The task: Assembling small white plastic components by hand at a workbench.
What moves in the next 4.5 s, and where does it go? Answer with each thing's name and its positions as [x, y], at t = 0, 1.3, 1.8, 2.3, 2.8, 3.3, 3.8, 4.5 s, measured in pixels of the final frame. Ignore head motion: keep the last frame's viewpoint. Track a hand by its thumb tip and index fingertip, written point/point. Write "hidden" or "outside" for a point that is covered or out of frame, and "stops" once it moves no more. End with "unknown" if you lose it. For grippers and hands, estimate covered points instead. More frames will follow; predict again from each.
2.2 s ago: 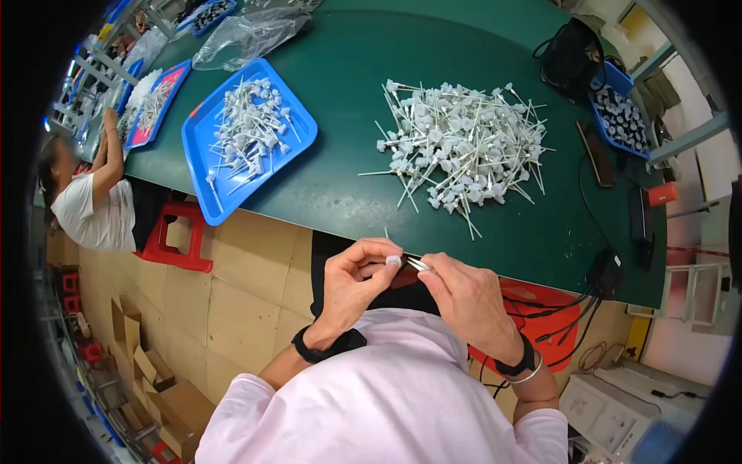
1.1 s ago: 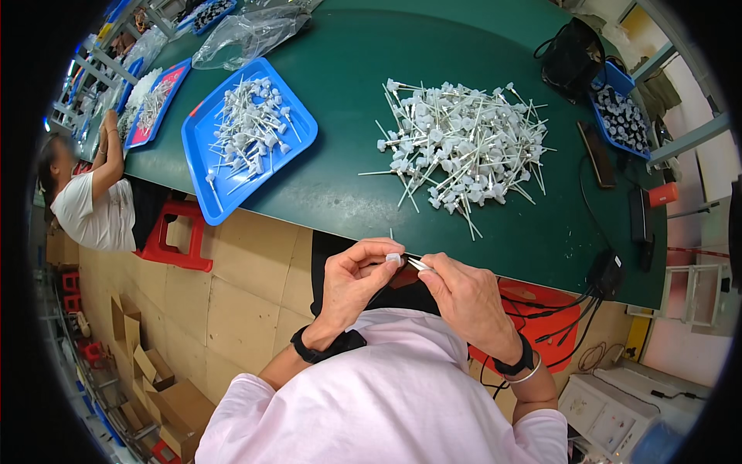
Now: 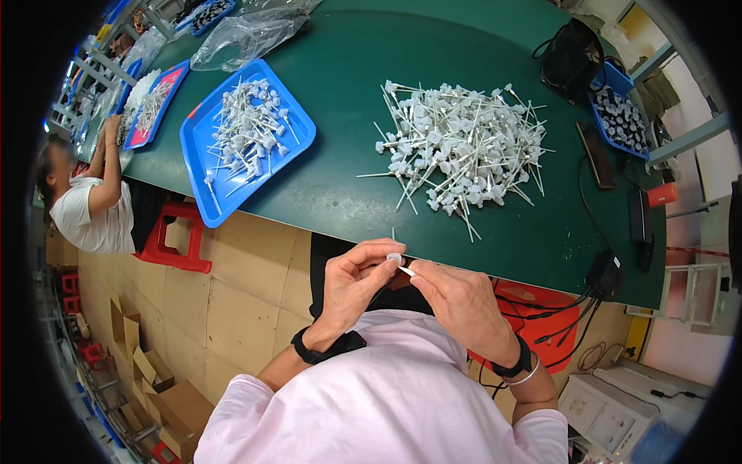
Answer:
right hand: [413, 284]/[416, 269] [417, 273]/[422, 267] [419, 275]/[421, 267] [418, 279]/[419, 263] [423, 278]/[421, 267] [420, 281]/[410, 278] [423, 280]/[421, 270] [427, 280]/[426, 272]

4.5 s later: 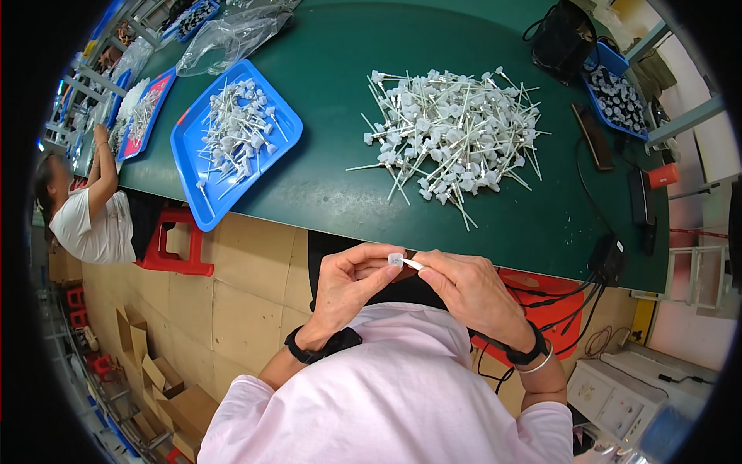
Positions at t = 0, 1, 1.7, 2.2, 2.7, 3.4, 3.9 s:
white-tipped tweezers: [415, 266] [412, 270] [408, 273] [419, 268] [410, 272] [404, 255] [403, 250]
white plastic component with stem: hidden [392, 265] [389, 268] [386, 268] [371, 271] [379, 261] [374, 257]
right hand: [422, 272]/[420, 264] [420, 273]/[415, 274] [417, 278]/[427, 284] [429, 275]/[433, 275] [415, 285]/[410, 266] [384, 266]/[380, 252] [380, 258]/[379, 248]

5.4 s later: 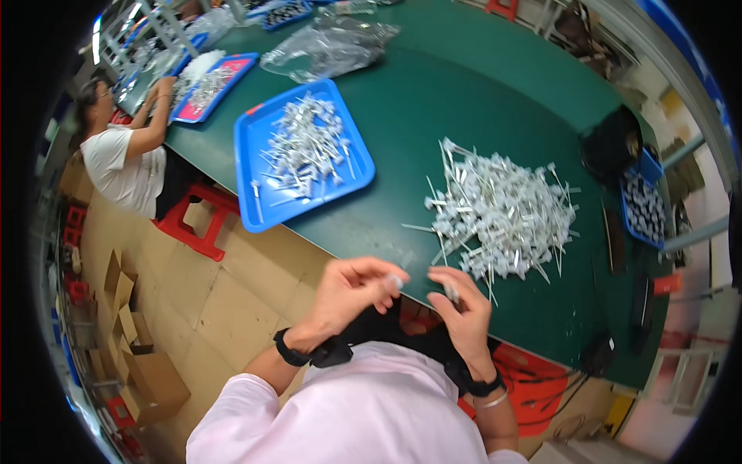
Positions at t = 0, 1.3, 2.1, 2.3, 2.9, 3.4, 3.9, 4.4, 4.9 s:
white-tipped tweezers: [451, 293] [492, 297] [458, 304] [451, 300] [437, 297] [432, 293] [434, 292] [448, 293] [439, 292]
white plastic component with stem: hidden [433, 226] [426, 283] [424, 285] [421, 286] [422, 285] [425, 287] [437, 287] [423, 283]
left hand: [390, 273]/[397, 270] [424, 228]/[434, 222] [418, 292]/[434, 271] [420, 296]/[432, 277] [419, 299]/[421, 279] [420, 296]/[422, 277] [423, 297]/[422, 281] [429, 297]/[432, 280] [420, 295]/[424, 276]
right hand: [430, 295]/[432, 277] [473, 299]/[479, 285] [428, 297]/[432, 278] [429, 299]/[434, 279] [434, 310]/[445, 296] [432, 303]/[444, 287] [433, 303]/[443, 286] [446, 300]/[445, 288] [438, 304]/[444, 287]

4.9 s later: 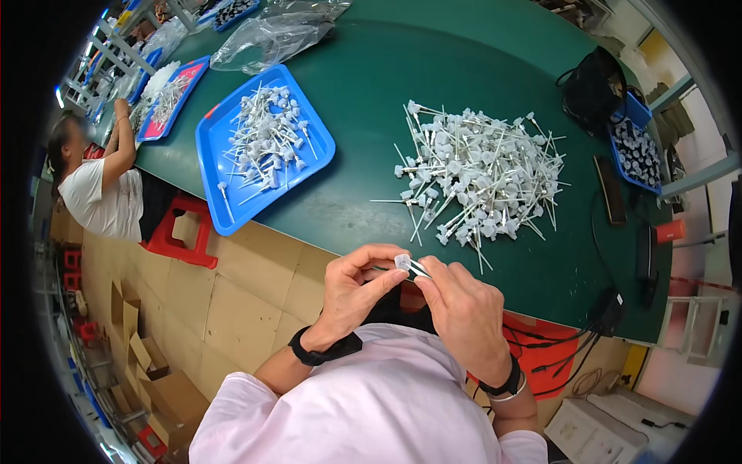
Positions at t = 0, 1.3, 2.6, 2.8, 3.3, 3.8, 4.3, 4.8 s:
white-tipped tweezers: [420, 269] [417, 270] [420, 271] [416, 272] [436, 272] [420, 273] stops
right hand: [421, 282]/[425, 262] [420, 279]/[428, 276] [424, 279]/[430, 277] [423, 286]/[430, 282] [438, 286]/[446, 276] [420, 285]/[431, 276] stops

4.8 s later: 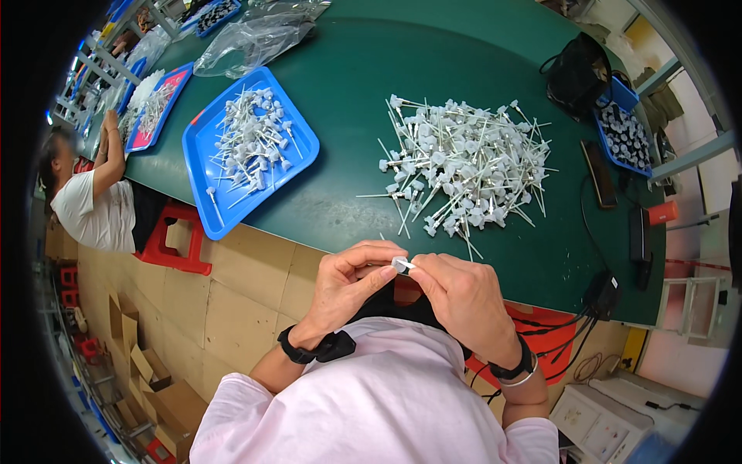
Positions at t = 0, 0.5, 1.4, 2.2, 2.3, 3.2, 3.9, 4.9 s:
white-tipped tweezers: [409, 266] [405, 265] [461, 278] [458, 264] [453, 264] [412, 264] stops
white plastic component with stem: hidden hidden hidden [387, 188] [387, 195] [398, 258] stops
left hand: [392, 272]/[402, 256] [390, 273]/[400, 255] [251, 171]/[233, 150] [385, 204]/[378, 201] [384, 209]/[378, 204] [397, 271]/[400, 249] [402, 270]/[406, 246] [403, 272]/[406, 249]
right hand: [413, 273]/[421, 270] [412, 270]/[423, 275] [466, 286]/[467, 281] [459, 274]/[462, 264] [455, 274]/[458, 263] [409, 276]/[422, 261] [415, 270]/[423, 255] [417, 272]/[423, 261]

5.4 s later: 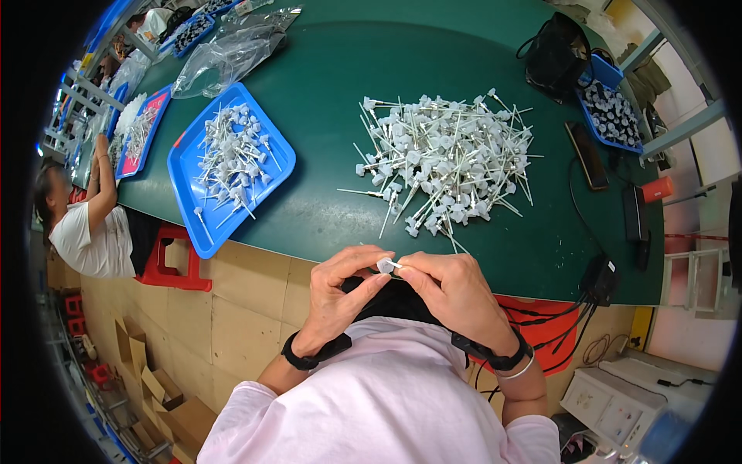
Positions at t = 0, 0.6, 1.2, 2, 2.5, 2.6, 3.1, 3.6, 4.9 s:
white-tipped tweezers: [398, 266] [396, 265] [403, 268] [396, 265] [395, 268] [393, 269] [388, 269] [430, 265] [412, 263]
left hand: [385, 279]/[389, 256] [385, 278]/[388, 255] [375, 263]/[384, 261] [381, 274]/[390, 254] [382, 277]/[394, 258] [382, 279]/[394, 258] [378, 274]/[389, 259] [259, 213]/[261, 200] [388, 264]/[391, 248]
right hand: [404, 269]/[408, 270] [403, 271]/[412, 273] [405, 278]/[411, 267] [396, 275]/[405, 266] [399, 276]/[404, 269] [398, 276]/[407, 274] [397, 273]/[405, 276] [436, 269]/[434, 265] [416, 274]/[420, 259]

